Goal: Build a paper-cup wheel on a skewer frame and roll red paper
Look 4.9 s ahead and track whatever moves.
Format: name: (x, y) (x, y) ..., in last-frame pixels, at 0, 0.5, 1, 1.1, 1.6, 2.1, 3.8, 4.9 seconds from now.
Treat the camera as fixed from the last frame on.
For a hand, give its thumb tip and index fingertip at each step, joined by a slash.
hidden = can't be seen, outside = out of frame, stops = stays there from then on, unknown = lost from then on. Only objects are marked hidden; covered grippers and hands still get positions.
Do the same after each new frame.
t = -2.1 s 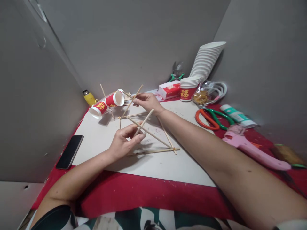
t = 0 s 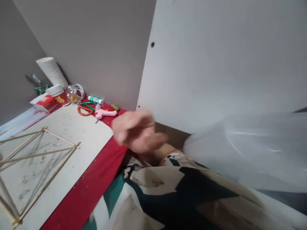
wooden skewer frame: (34, 163) (34, 163) (34, 163) (34, 163) (16, 176) (12, 178) (18, 187) (20, 203)
right hand: (90, 150)/(88, 138) (159, 107)/(138, 113) (32, 171)/(28, 161) (26, 169)/(23, 161) (8, 177)/(17, 180) (7, 181)/(19, 184) (8, 194)/(14, 199) (16, 195)/(7, 203)

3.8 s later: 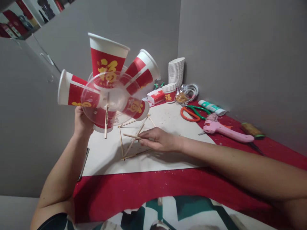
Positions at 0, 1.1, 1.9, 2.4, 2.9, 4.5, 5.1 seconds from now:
wooden skewer frame: (137, 139) (135, 148) stops
right hand: (140, 142)/(138, 145) (141, 145)/(135, 145) (141, 142)/(136, 141) (142, 140)/(137, 140) (140, 140)/(137, 137) (143, 145)/(142, 143) (144, 141)/(142, 143)

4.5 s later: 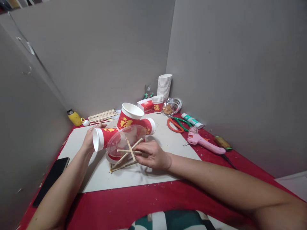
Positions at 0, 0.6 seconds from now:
left hand: (104, 125)/(105, 127) (117, 127)/(116, 120)

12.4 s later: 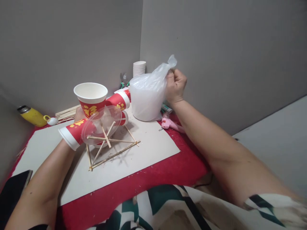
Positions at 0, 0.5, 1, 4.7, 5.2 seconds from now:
right hand: (169, 68)/(162, 77) (146, 116)/(143, 119) (111, 143)/(100, 135) (110, 143)/(108, 143) (112, 143)/(107, 143)

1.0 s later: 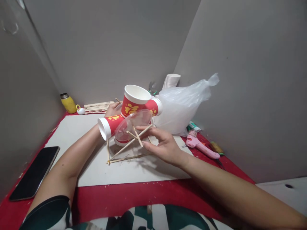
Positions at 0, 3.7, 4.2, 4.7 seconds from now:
right hand: (140, 142)/(133, 131) (140, 142)/(137, 142) (141, 142)/(137, 141) (153, 132)/(151, 139)

